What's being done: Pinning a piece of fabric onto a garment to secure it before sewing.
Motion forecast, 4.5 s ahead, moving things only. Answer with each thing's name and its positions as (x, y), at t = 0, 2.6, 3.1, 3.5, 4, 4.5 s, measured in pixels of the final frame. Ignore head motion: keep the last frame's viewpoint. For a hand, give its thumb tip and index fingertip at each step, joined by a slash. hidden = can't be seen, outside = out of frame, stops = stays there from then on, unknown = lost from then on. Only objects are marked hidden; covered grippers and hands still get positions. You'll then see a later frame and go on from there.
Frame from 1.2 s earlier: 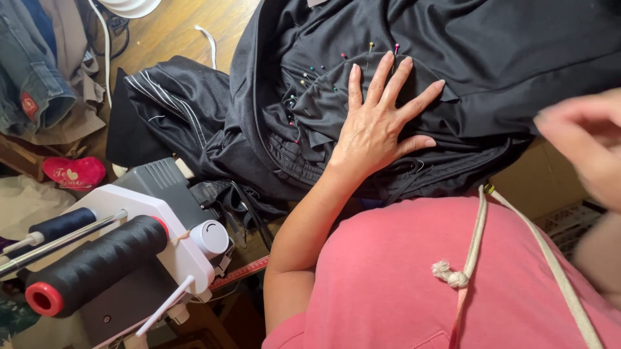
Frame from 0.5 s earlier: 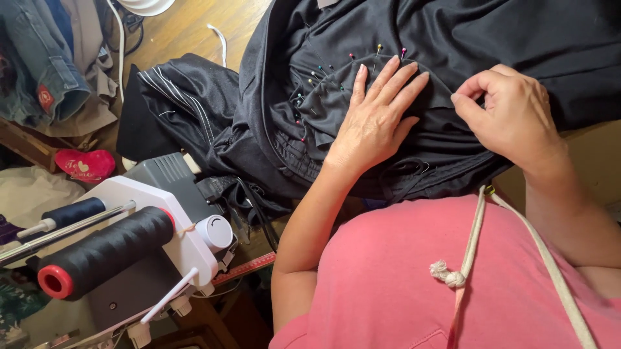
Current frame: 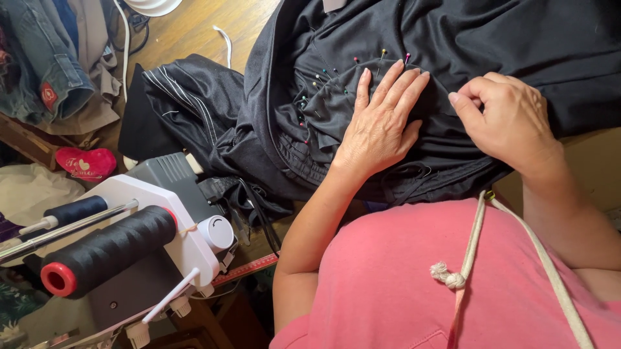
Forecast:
left hand: (415, 121)/(425, 75) (412, 123)/(443, 92) (417, 127)/(445, 99) stops

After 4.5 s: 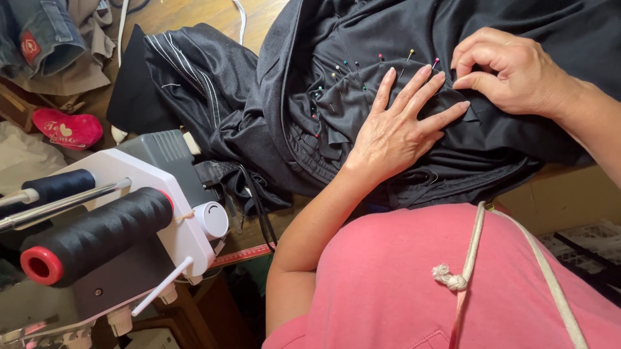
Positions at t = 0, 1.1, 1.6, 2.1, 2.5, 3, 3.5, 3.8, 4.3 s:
left hand: (437, 130)/(466, 103) (443, 133)/(469, 102) (443, 134)/(474, 103) (444, 137)/(467, 105) (448, 145)/(467, 104) (446, 147)/(470, 114) (443, 152)/(467, 116) (443, 153)/(467, 117) (455, 141)/(453, 115)

